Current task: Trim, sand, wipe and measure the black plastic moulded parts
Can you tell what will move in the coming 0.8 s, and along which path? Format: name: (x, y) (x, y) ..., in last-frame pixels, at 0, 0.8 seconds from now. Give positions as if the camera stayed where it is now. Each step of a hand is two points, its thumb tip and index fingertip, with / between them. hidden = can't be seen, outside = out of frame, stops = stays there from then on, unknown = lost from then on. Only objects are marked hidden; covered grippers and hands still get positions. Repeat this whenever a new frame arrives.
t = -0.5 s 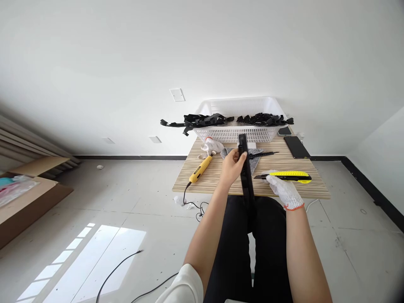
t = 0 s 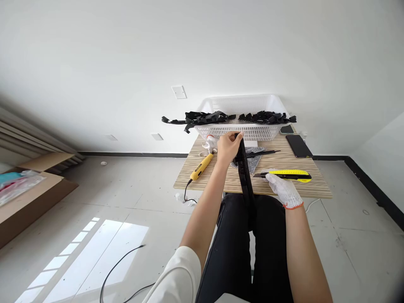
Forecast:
left hand: (245, 132)/(242, 136) (259, 132)/(251, 146)

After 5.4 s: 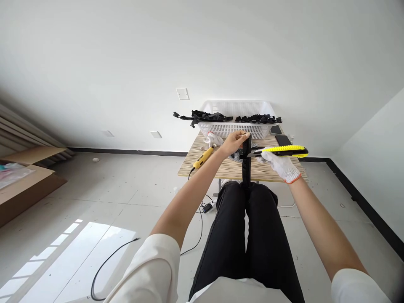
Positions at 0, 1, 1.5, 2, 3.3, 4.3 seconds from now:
long black plastic moulded part: (246, 167) (245, 165) (245, 166) (249, 165) (241, 170) (241, 180)
yellow and black utility knife: (282, 151) (286, 149) (280, 147) (279, 149) (270, 160) (265, 162)
left hand: (251, 133)/(246, 139) (246, 129)/(250, 133) (248, 140)/(246, 143) (255, 136)/(253, 141) (243, 161)/(244, 166) (244, 195)/(246, 185)
right hand: (261, 151)/(261, 156) (266, 149)/(266, 153) (260, 149)/(259, 154) (260, 152)/(260, 149) (255, 157)/(253, 157) (249, 158)/(246, 158)

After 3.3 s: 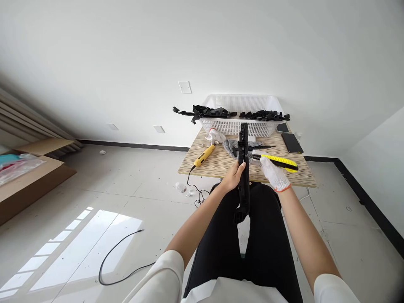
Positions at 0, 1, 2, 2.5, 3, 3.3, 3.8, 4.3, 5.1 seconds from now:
long black plastic moulded part: (244, 171) (243, 182) (239, 181) (239, 180) (242, 180) (241, 180) stops
yellow and black utility knife: (276, 162) (269, 163) stops
left hand: (246, 162)/(247, 167) (246, 198)/(248, 187) (239, 193)/(246, 192) (239, 193)/(245, 194) (241, 193)/(250, 192) (242, 208)/(248, 195) (242, 195)/(247, 196) (238, 187)/(245, 194) (229, 180)/(245, 187)
right hand: (259, 158)/(257, 157) (253, 159)/(250, 158) (253, 162)/(255, 169) (251, 162)/(249, 158) (252, 160)/(250, 158) (252, 160)/(251, 159) (252, 159)/(252, 160) (251, 163)/(251, 167) (253, 162)/(252, 165)

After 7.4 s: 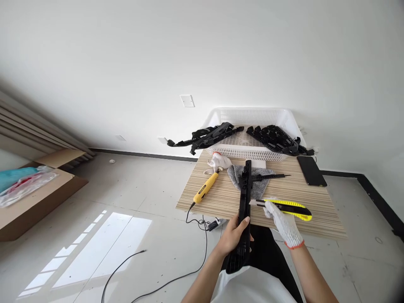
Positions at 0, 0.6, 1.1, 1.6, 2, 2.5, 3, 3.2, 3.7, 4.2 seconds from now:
long black plastic moulded part: (244, 214) (249, 219) (250, 212) (242, 212) (238, 202) (248, 156) (248, 151) (245, 153) (242, 165) (242, 171)
yellow and black utility knife: hidden (285, 205) (287, 203) (287, 204) (292, 207) (291, 206) (290, 204) (286, 193) (279, 192) (274, 196)
left hand: (249, 218)/(248, 221) (259, 237)/(251, 220) (261, 227)/(253, 211) (250, 224)/(246, 212) (247, 226)/(241, 207) (246, 178)/(243, 182) (248, 171)/(247, 169) (248, 170)/(247, 171) (243, 181)/(241, 188) (240, 181)/(238, 191)

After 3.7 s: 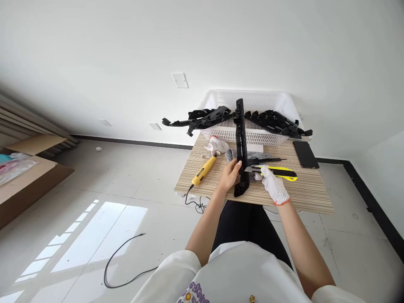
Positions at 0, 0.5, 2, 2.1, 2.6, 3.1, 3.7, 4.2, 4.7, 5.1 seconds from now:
long black plastic moulded part: (241, 147) (241, 153) (242, 165) (242, 165) (243, 166) (242, 167) (242, 168) (242, 163) (242, 172) (241, 168)
yellow and black utility knife: (275, 173) (271, 176) (276, 174) (276, 175) (274, 179) (271, 185) (253, 200) (251, 194) (254, 203) (253, 199)
left hand: (242, 162)/(239, 170) (238, 162)/(236, 173) (244, 171)/(243, 167) (244, 171)/(243, 167) (244, 169)/(245, 168) (244, 169)/(244, 171) (237, 173)/(235, 165) unknown
right hand: (260, 169)/(258, 171) (255, 174)/(256, 172) (262, 168)/(260, 169) (261, 170)/(259, 167) (257, 174)/(255, 167) (254, 178)/(252, 171) (246, 186)/(243, 179) (246, 186)/(242, 178) (247, 183)/(245, 179) (243, 186)/(242, 179)

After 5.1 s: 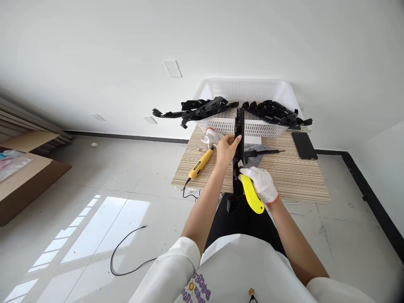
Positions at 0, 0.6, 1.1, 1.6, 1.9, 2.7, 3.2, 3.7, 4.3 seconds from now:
long black plastic moulded part: (238, 160) (239, 164) (242, 161) (244, 164) (245, 163) (245, 164) (243, 166) (244, 164) (245, 163)
yellow and black utility knife: (251, 191) (252, 194) (277, 177) (271, 177) (272, 175) (277, 171) (278, 174) stops
left hand: (241, 137)/(238, 140) (243, 172)/(243, 163) (241, 165)/(240, 166) (241, 170)/(243, 169) (242, 170)/(243, 169) (244, 171)/(243, 170) (243, 171)/(243, 170) (247, 171)/(246, 170) (249, 178)/(246, 175)
right hand: (241, 179)/(240, 171) (244, 179)/(239, 170) (256, 169)/(254, 167) (250, 170)/(248, 168) (251, 170)/(249, 168) (256, 166)/(256, 166) (257, 165)/(257, 166) (257, 168)/(253, 164) (259, 165)/(254, 163)

